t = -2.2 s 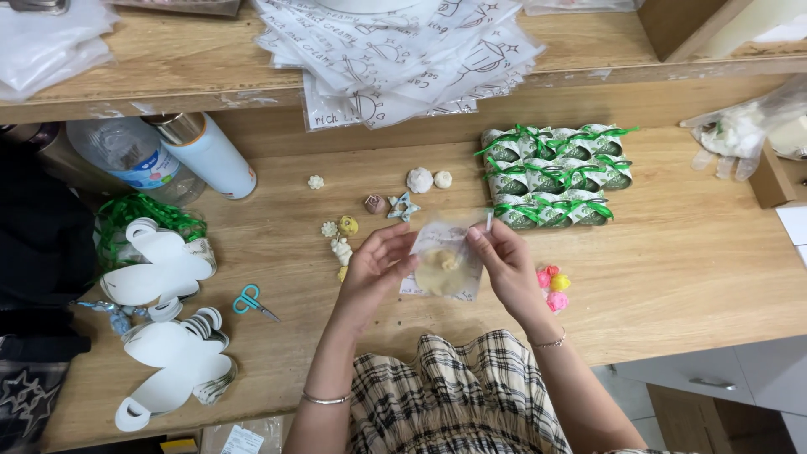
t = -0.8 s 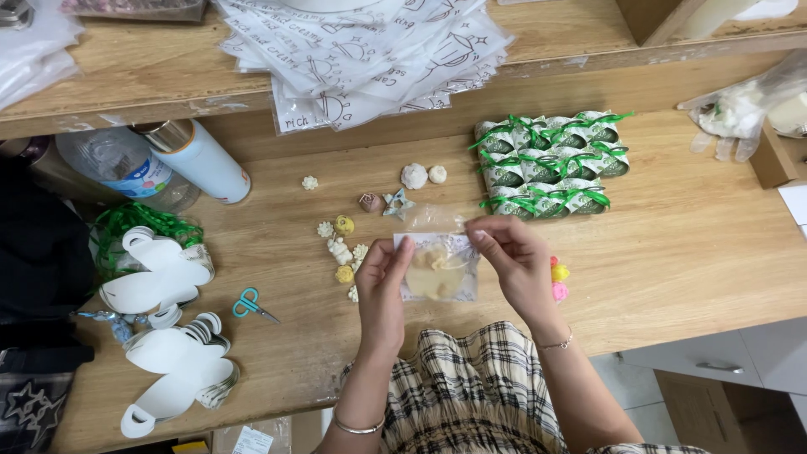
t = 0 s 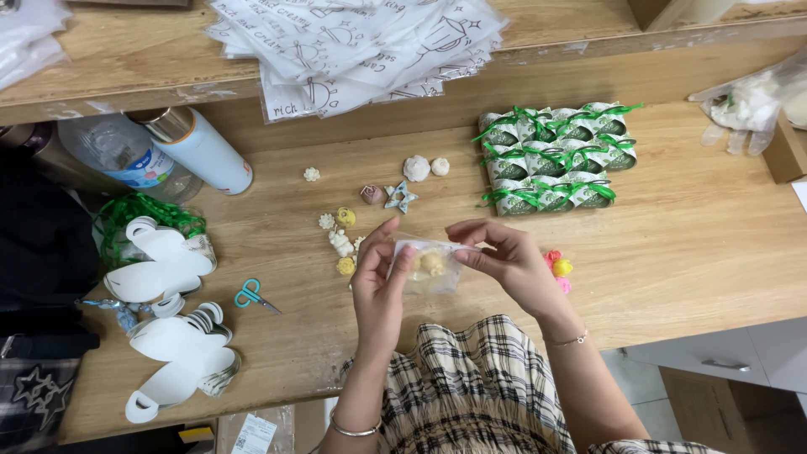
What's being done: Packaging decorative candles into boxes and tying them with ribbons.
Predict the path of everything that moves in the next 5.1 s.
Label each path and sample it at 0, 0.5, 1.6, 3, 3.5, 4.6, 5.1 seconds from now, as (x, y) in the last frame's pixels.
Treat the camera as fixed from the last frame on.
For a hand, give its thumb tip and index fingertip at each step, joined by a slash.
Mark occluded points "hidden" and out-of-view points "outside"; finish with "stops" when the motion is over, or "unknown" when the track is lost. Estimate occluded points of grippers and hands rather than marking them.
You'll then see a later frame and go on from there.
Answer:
cream candle in a clear bag: (427, 266) (441, 302) (390, 334) (448, 313) (476, 297) (456, 298) (453, 297)
green and white folding gift box: (161, 265) (161, 265) (120, 310) (319, 295) (451, 291) (461, 292) (458, 293)
left hand: (406, 249)/(407, 262) (412, 274)/(388, 265) (159, 342)/(132, 331) (355, 327)/(360, 318) (461, 339)/(470, 332) (442, 309)/(396, 267) (450, 270)/(446, 254)
right hand: (461, 253)/(460, 249) (465, 261)/(456, 258) (414, 296)/(402, 293) (490, 297)/(480, 289) (503, 277)/(497, 273) (483, 314)/(472, 297) (467, 336)/(461, 324)

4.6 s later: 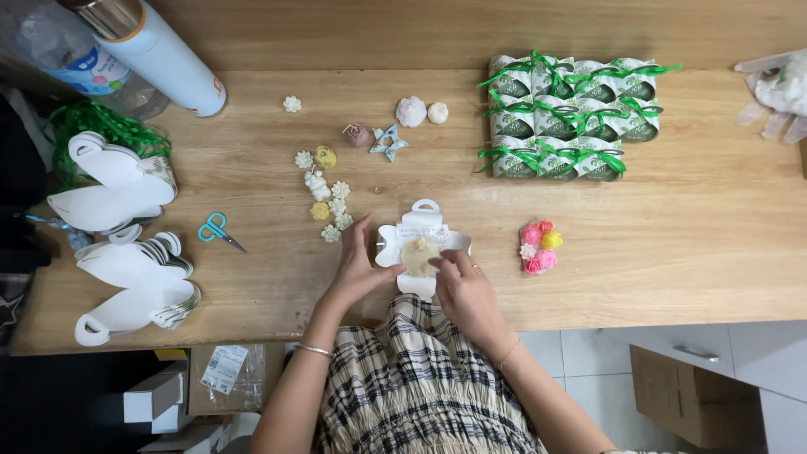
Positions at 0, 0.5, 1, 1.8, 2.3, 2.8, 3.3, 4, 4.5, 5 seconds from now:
green and white folding gift box: (422, 251) (423, 252) (408, 258) (403, 242) (403, 241) (403, 242) (406, 244) (406, 246) (407, 255) (422, 254)
left hand: (405, 266)/(364, 215) (420, 226)/(419, 208) (413, 242)/(418, 234) (386, 267)/(388, 224) (390, 257)/(386, 224) (402, 259)/(404, 220) (407, 262)/(408, 226) (403, 273)/(398, 221) (396, 281)/(395, 238) (412, 277)/(421, 232)
right hand: (445, 277)/(436, 257) (428, 295)/(424, 283) (424, 251)/(416, 241) (422, 241)/(416, 234) (419, 242)/(413, 238) (421, 245)/(421, 229) (419, 254)/(416, 237) (431, 265)/(454, 214) (438, 262)/(434, 227) (441, 274)/(437, 239)

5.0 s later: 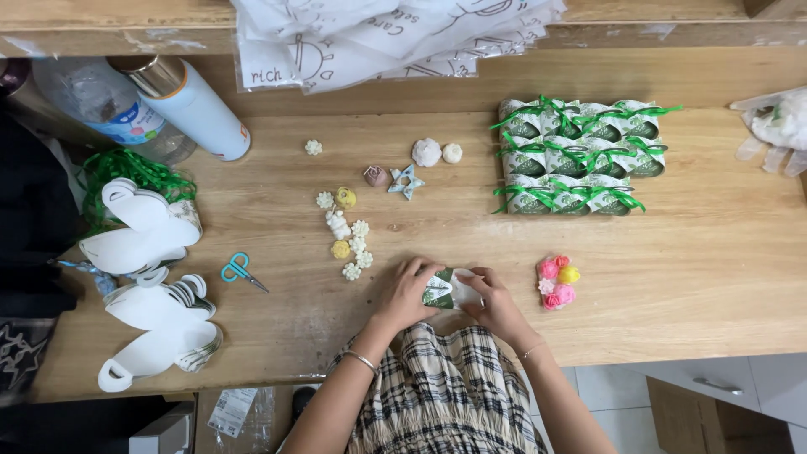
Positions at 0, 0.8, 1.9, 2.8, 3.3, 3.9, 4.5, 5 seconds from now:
green and white folding gift box: (445, 289) (441, 288) (403, 285) (393, 285) (395, 282) stops
green ribbon strand: hidden hidden hidden hidden (143, 205) (238, 259) (305, 334) (336, 314)
green ribbon strand: hidden hidden hidden hidden (192, 230) (267, 252) (241, 286) (241, 286)
left hand: (436, 312)/(442, 268) (438, 310)/(439, 263) (309, 305)/(311, 299) (153, 173)/(140, 173) (135, 197)/(137, 198) (222, 262)/(223, 256) (294, 335)/(303, 316) (281, 281)/(282, 270)
right hand: (464, 308)/(459, 274) (446, 309)/(440, 268) (412, 282)/(409, 280) (403, 290)/(400, 283) (400, 289)/(399, 281) (359, 302)/(358, 290) (318, 345)/(318, 328) (408, 353)/(413, 366)

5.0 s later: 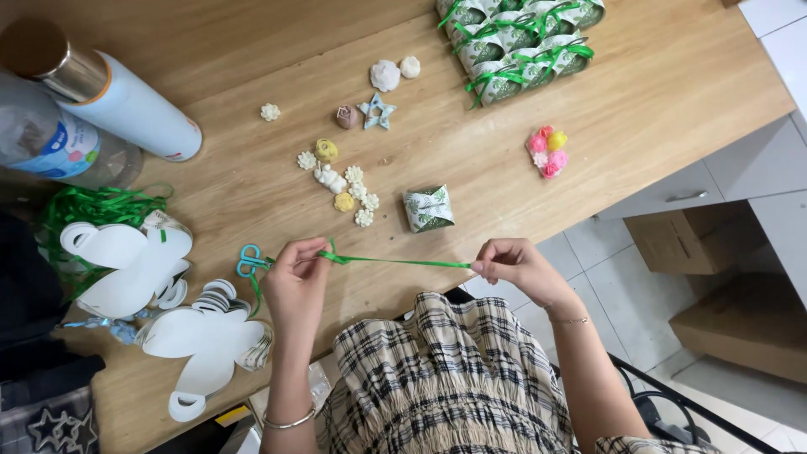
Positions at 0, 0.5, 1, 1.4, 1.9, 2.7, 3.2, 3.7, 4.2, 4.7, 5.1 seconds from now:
green and white folding gift box: (429, 209) (429, 209) (436, 205) (434, 209) (436, 209) (425, 204) (489, 176) (446, 188) stops
green ribbon strand: (393, 261) (406, 263) (419, 247) (410, 248) (414, 250) (440, 197) (505, 168) (498, 168) (480, 145) (484, 141) (481, 148)
left hand: (328, 252)/(323, 242) (349, 296)/(320, 273) (427, 190)/(427, 184) (427, 193)/(427, 187) (436, 208)/(434, 200) (428, 150)/(421, 156) (497, 145)/(485, 126) (509, 128)/(505, 115) (500, 118)/(504, 103) (492, 159)/(492, 128) (480, 156)/(476, 149)
right hand: (473, 267)/(481, 277) (521, 206)/(502, 209) (451, 227)/(448, 230) (448, 224)/(443, 228) (446, 216)/(441, 222) (485, 217)/(473, 210) (516, 170)/(507, 164) (534, 129)/(510, 134) (473, 159)/(477, 159) (489, 137)/(474, 159) (487, 144)/(470, 161)

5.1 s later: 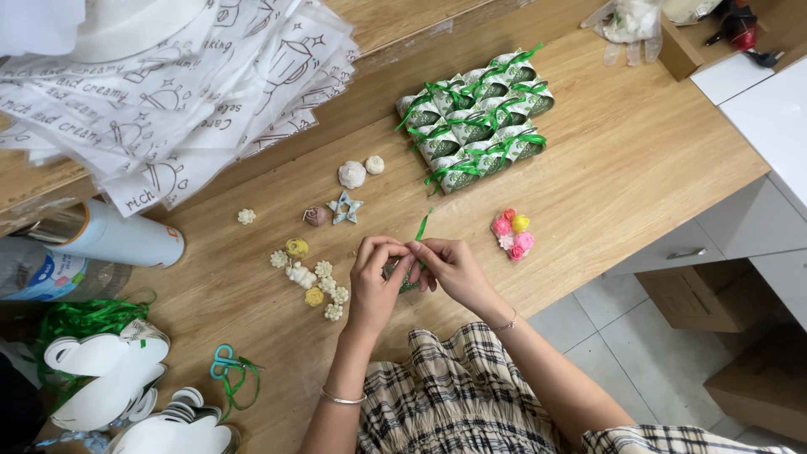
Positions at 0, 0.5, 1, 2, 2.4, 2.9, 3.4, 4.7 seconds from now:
green ribbon strand: (411, 250) (406, 265) (410, 290) (403, 281) (401, 272) (400, 281) (405, 278) (401, 268)
left hand: (409, 258)/(404, 252) (412, 269)/(409, 268) (404, 301)/(408, 303) (325, 311)/(320, 314) (307, 307)/(305, 312) (383, 305)/(367, 285) (387, 283)/(383, 289) (401, 283)/(401, 276)
right hand: (415, 245)/(405, 260) (419, 277)/(412, 261) (422, 314)/(411, 306) (474, 270)/(474, 273) (476, 244)/(481, 252) (432, 286)/(432, 253) (425, 280)/(430, 276) (409, 269)/(403, 264)

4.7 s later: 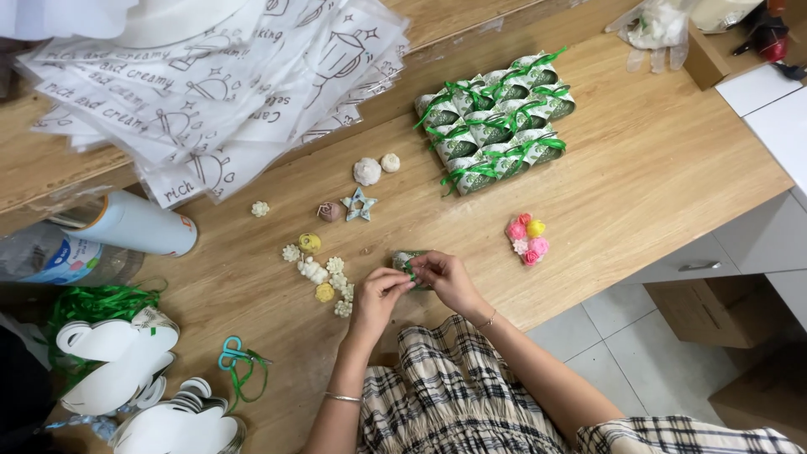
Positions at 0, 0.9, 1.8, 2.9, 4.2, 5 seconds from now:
green and white folding gift box: (410, 267) (408, 271) (404, 277) (411, 281) stops
green ribbon strand: (410, 269) (402, 279) (403, 284) (411, 288) stops
left hand: (409, 284)/(409, 277) (403, 291)/(402, 271) (402, 292)/(395, 291) (406, 304)/(409, 294) (407, 295)/(396, 287) (412, 301)/(401, 286)
right hand: (417, 270)/(411, 265) (408, 288)/(404, 286) (410, 283)/(408, 280) (410, 279)/(408, 278) (413, 287)/(409, 281) (415, 286)/(411, 283)

